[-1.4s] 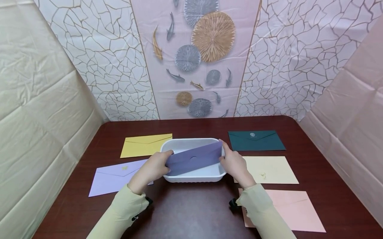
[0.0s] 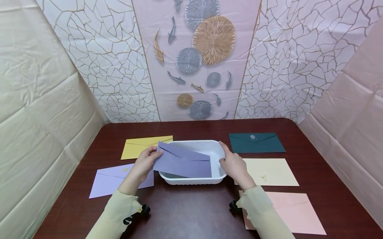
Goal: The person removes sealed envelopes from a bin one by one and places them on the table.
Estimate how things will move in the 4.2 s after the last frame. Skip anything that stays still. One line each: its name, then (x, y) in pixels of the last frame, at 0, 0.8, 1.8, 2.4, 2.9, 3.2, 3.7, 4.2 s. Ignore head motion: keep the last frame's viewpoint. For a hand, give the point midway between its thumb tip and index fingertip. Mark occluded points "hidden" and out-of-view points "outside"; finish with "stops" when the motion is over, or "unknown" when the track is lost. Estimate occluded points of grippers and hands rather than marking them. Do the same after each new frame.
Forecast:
dusty purple envelope: (183, 161) (171, 165) (161, 176) (170, 195) (169, 204) (171, 205) (172, 211) (171, 213)
left hand: (167, 151) (154, 158) (138, 175) (146, 188) (146, 194) (149, 196) (147, 201) (144, 205)

